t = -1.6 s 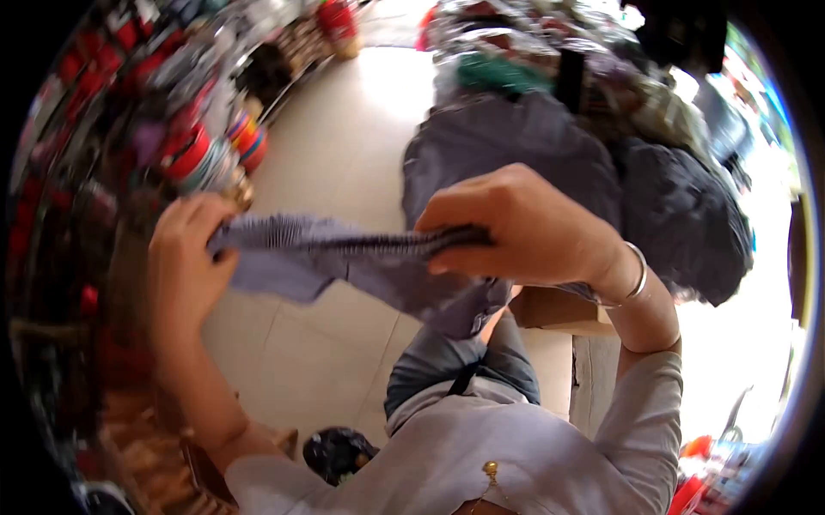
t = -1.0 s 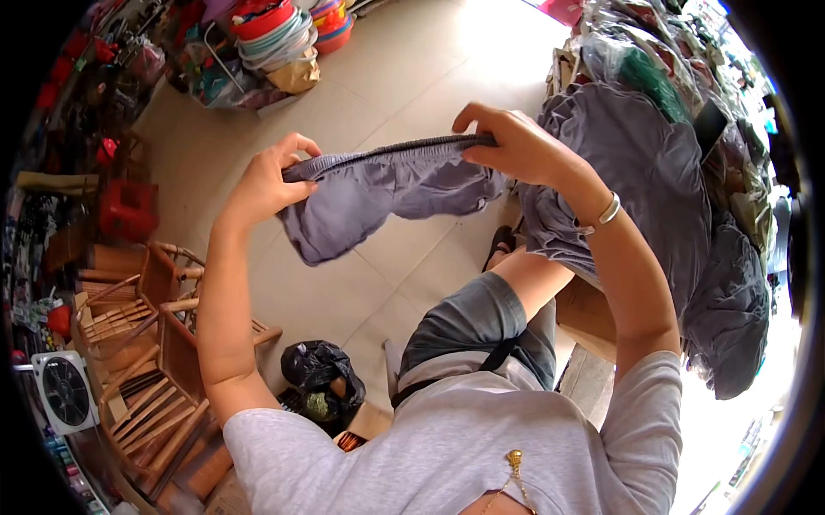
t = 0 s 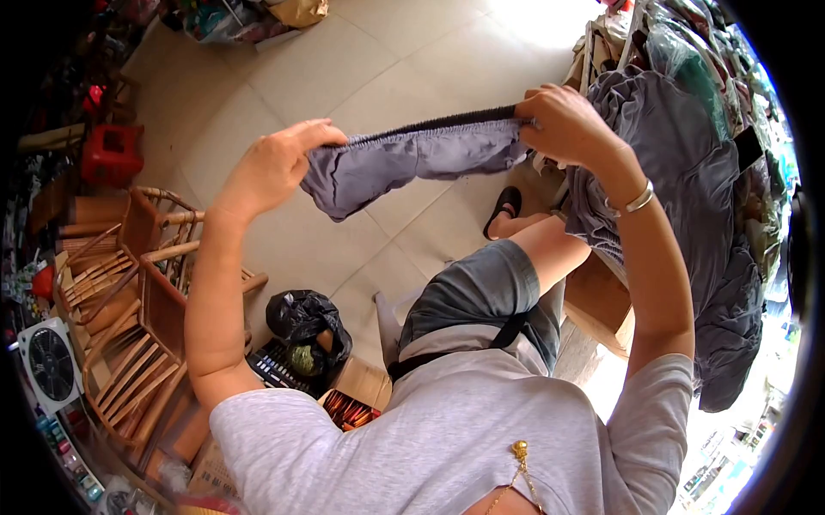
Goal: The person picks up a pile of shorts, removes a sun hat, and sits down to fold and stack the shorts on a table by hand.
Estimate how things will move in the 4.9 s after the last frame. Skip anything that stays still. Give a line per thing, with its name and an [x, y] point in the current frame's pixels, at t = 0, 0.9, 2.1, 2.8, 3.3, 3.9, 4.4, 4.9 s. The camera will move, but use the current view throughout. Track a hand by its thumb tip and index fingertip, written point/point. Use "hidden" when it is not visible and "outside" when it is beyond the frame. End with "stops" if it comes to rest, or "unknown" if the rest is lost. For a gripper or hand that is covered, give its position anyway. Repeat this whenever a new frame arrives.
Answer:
grey-purple shorts: [412, 154] [335, 125] [347, 234] [545, 135] [753, 112] [651, 178] [646, 186] [646, 186]
left hand: [301, 151]/[335, 133] [275, 240]/[272, 228] [143, 229]/[145, 219] unknown
right hand: [530, 130]/[531, 125] [497, 208]/[505, 205] [596, 255]/[597, 235] unknown

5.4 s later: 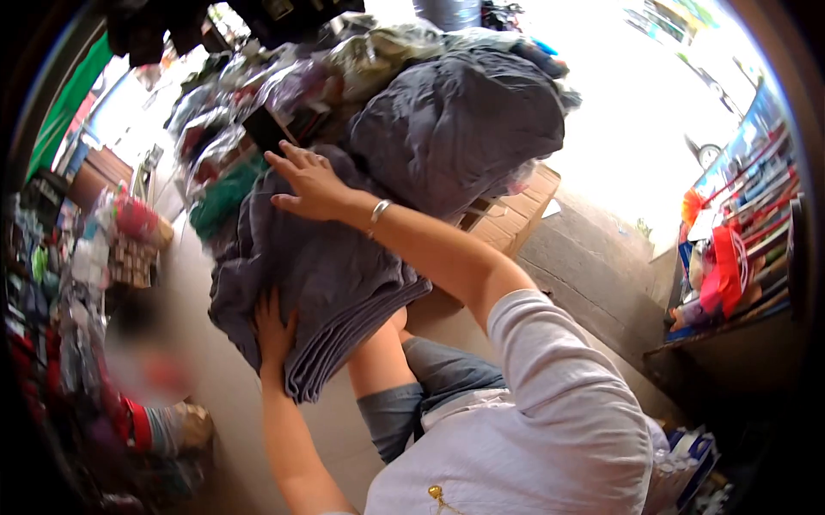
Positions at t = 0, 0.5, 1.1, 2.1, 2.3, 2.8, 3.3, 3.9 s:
grey-purple shorts: [458, 122] [456, 118] [446, 122] [249, 497] [250, 485] [297, 482] [256, 484] [270, 483]
left hand: [297, 312]/[273, 286] [295, 316]/[272, 294] [288, 319]/[275, 293] outside outside outside/[276, 510] outside outside
right hand: [280, 221]/[267, 175] [462, 204]/[447, 159] [441, 88]/[445, 72] [306, 437]/[274, 436] [285, 417]/[261, 419] [312, 448]/[307, 437] [318, 435]/[314, 433] [324, 449]/[321, 446]

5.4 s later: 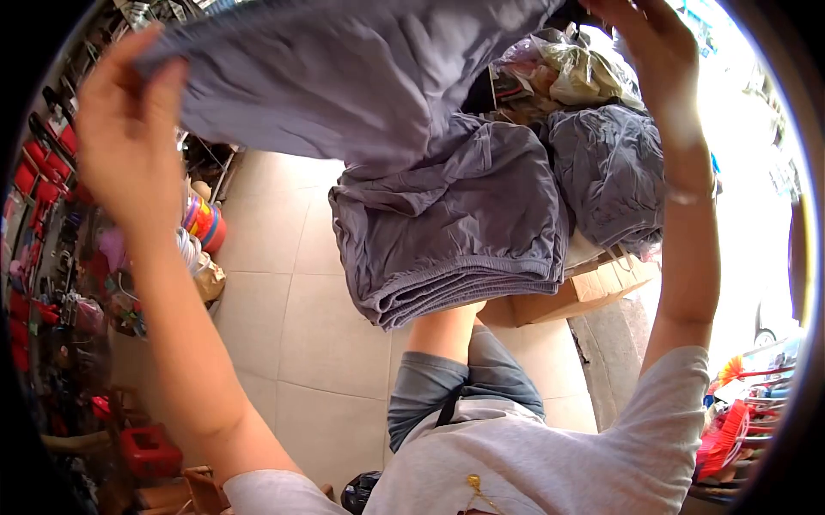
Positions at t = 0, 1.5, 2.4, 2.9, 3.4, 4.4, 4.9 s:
grey-purple shorts: [361, 71] [421, 204] [442, 219] [444, 218] [438, 221] [440, 218] [446, 227]
left hand: [177, 79]/[154, 45] [482, 246]/[481, 213] [399, 216]/[402, 201] [397, 184]/[402, 158] [394, 173]/[390, 158] [363, 149]/[353, 140] [379, 205]/[392, 184]
right hand: [589, 15]/outside [413, 138]/[416, 116] [482, 235]/[477, 226] [471, 190]/[468, 174] [468, 180]/[458, 169] [455, 111]/[461, 100] [490, 174]/[480, 169]

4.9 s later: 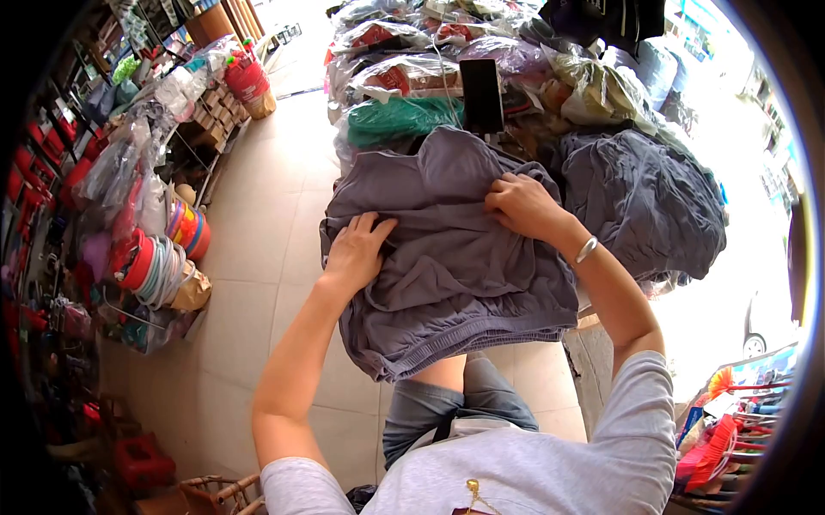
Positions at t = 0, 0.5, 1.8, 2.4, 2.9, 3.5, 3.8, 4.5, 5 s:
grey-purple shorts: [449, 270] [447, 266] [445, 268] [446, 275] [449, 281] [450, 271] [440, 236] [457, 239] [452, 232]
left hand: [374, 243]/[389, 220] [385, 242]/[391, 218] [373, 143]/[362, 122] [403, 188]/[393, 154] [401, 283]/[394, 240] [396, 236]/[389, 220] [375, 124]/[362, 117] [421, 278]/[419, 233] [420, 279]/[420, 236]
right hand: [499, 212]/[488, 205] [481, 185]/[477, 167] [450, 115]/[451, 109] [435, 168]/[433, 137] [511, 272]/[494, 227] [501, 209]/[504, 198] [456, 111]/[460, 100] [518, 191]/[525, 162] [559, 160]/[558, 134]

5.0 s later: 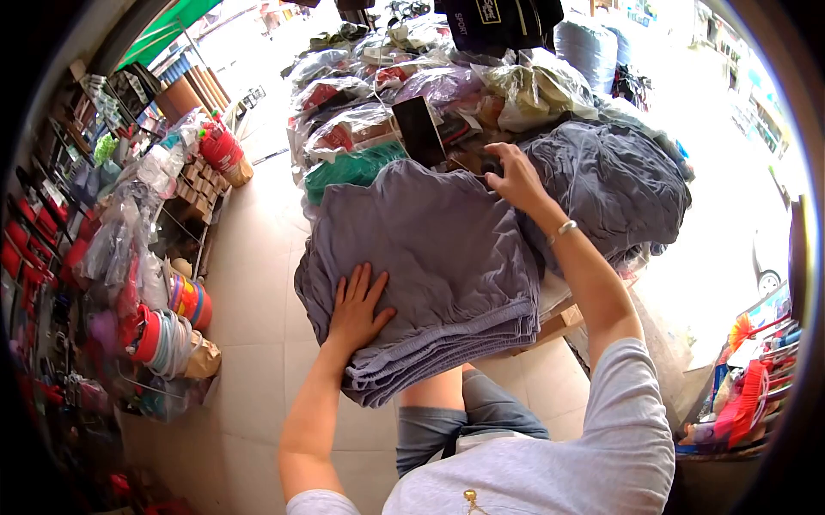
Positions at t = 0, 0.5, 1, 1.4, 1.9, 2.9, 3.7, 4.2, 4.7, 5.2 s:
grey-purple shorts: [610, 184] [610, 184] [610, 184] [610, 184] [610, 184] [602, 174] [352, 470] [353, 449] [293, 453] [298, 501]
left hand: [391, 311]/[383, 274] [353, 313]/[341, 285] [308, 283]/[298, 280] [293, 289]/[280, 281] [408, 353]/[404, 319] [463, 388]/[452, 343] [235, 479]/[226, 469] [326, 500]/[326, 494] [296, 509]/[289, 503] outside/[241, 511]
right hand: [492, 174]/[486, 150] [458, 237]/[454, 195] [428, 331]/[415, 307] [429, 330]/[416, 307] [454, 348]/[440, 314] [654, 196]/[654, 173] [377, 450]/[364, 436] [380, 435]/[378, 432] [349, 448]/[344, 447] [326, 460]/[320, 454]

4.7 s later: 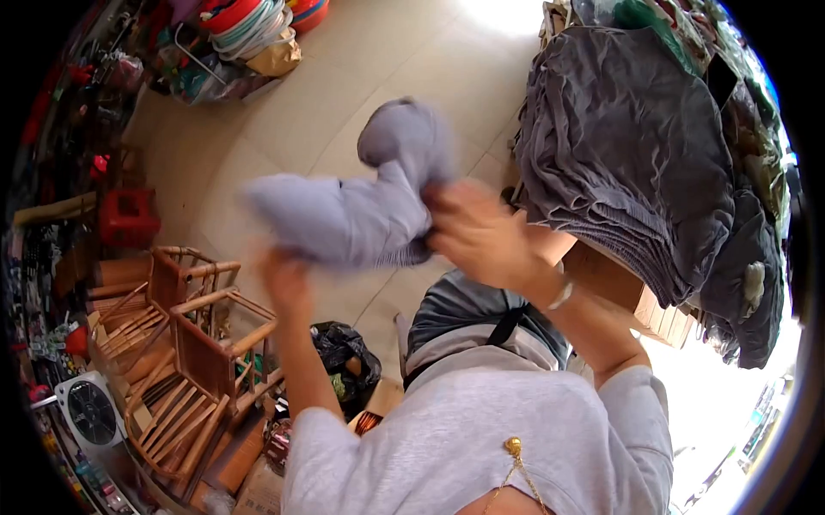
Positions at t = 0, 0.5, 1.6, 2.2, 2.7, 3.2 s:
grey-purple shorts: [367, 200] [348, 280] [636, 93] [729, 149] [699, 162] [724, 193]
left hand: [308, 279]/[304, 264] [240, 264]/[230, 247] unknown

